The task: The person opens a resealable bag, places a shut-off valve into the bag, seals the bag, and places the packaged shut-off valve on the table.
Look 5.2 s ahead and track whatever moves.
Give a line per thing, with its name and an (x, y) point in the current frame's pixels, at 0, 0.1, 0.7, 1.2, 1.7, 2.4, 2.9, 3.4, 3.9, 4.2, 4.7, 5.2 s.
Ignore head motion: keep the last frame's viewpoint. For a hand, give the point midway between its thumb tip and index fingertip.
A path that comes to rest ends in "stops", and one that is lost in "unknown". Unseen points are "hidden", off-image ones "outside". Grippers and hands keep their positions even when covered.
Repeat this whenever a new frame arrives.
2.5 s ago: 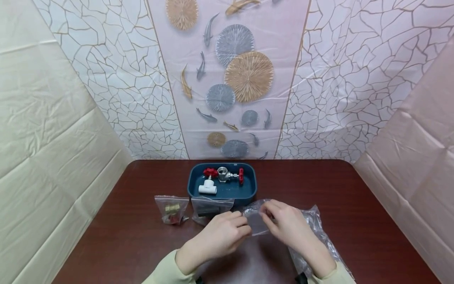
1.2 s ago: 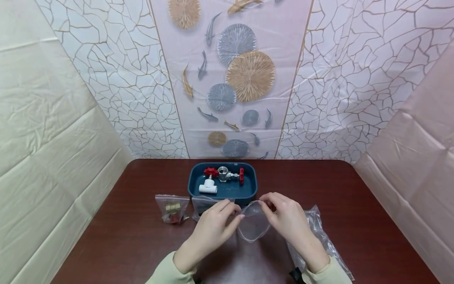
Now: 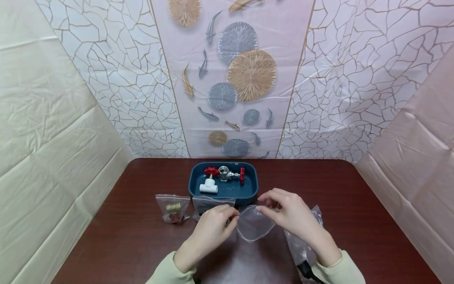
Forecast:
clear resealable plastic bag: (255, 223) (257, 224) (254, 227) (254, 230) (251, 233) (251, 234) (253, 234) (256, 233) (254, 236) (254, 236) (254, 234) (255, 230)
white shut-off valve with red handle: (209, 181) (209, 181) (209, 181) (209, 181) (209, 182) (210, 186) (211, 184) (214, 183) (210, 183) (211, 183) (216, 181) (232, 172)
right hand: (262, 203) (265, 198) (241, 177) (220, 185) (211, 190) (215, 193) (215, 190) (214, 178) (212, 183) (214, 183) (218, 180) (233, 171)

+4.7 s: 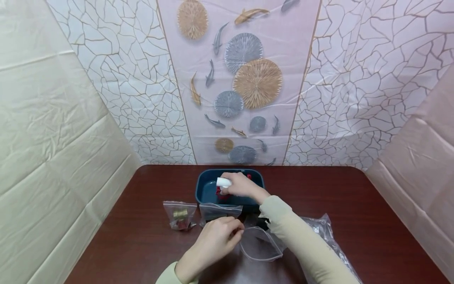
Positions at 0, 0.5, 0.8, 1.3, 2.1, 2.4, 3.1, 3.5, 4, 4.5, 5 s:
clear resealable plastic bag: (261, 241) (262, 238) (264, 236) (265, 241) (260, 228) (254, 228) (258, 228) (258, 229) (257, 232) (258, 240) (261, 241)
white shut-off valve with red handle: (223, 187) (238, 179) (248, 182) (258, 215) (256, 244) (258, 242) (255, 240) (254, 240) (253, 243) (257, 246) (260, 245)
right hand: (224, 186) (240, 178) (249, 183) (257, 217) (256, 244) (259, 242) (256, 238) (255, 238) (257, 240) (266, 243) (280, 239)

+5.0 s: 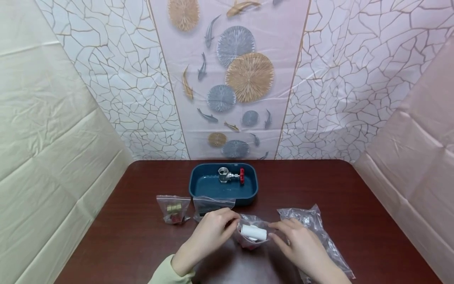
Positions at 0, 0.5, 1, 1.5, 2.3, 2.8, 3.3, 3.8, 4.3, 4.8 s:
left hand: (245, 219) (244, 221) (243, 231) (242, 225) (243, 213) (242, 219) (238, 218) (239, 216) (248, 220) (250, 223)
right hand: (272, 230) (273, 232) (274, 233) (278, 227) (281, 216) (280, 216) (282, 221) (284, 223) (266, 218) (253, 223)

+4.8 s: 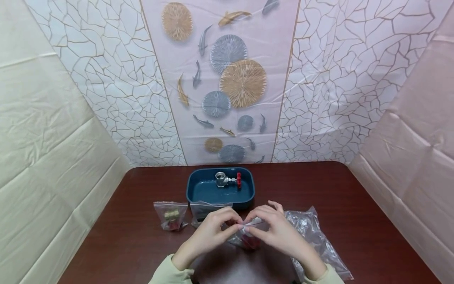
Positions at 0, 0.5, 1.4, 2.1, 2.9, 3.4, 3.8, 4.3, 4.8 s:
right hand: (249, 225) (248, 225) (246, 226) (248, 226) (252, 225) (255, 225) (256, 225) stops

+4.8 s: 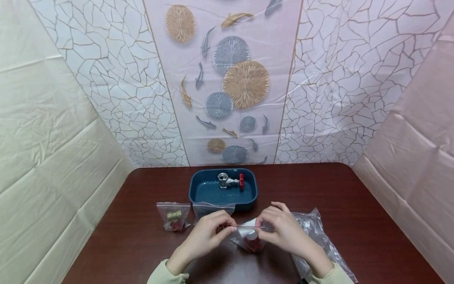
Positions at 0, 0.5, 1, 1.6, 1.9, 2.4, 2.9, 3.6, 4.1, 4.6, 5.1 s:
right hand: (262, 227) (263, 226) (265, 225) (268, 224) (269, 224) (271, 225) (273, 225) (279, 226) (282, 226) (281, 226) (278, 223)

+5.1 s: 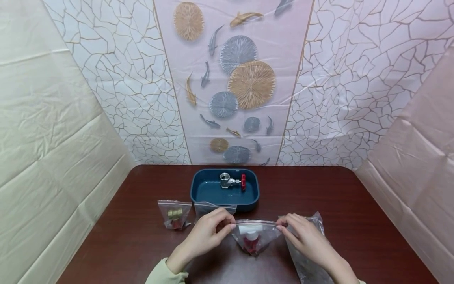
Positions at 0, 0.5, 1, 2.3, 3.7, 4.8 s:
clear resealable plastic bag: (254, 237) (254, 238) (253, 237) (251, 237) (258, 230) (247, 228)
crinkled clear resealable plastic bag: (307, 260) (307, 260) (307, 260) (307, 260) (307, 260) (305, 248)
left hand: (240, 225) (240, 226) (241, 225) (240, 225) (267, 237) (290, 279)
right hand: (281, 226) (281, 228) (280, 228) (276, 231) (319, 238) outside

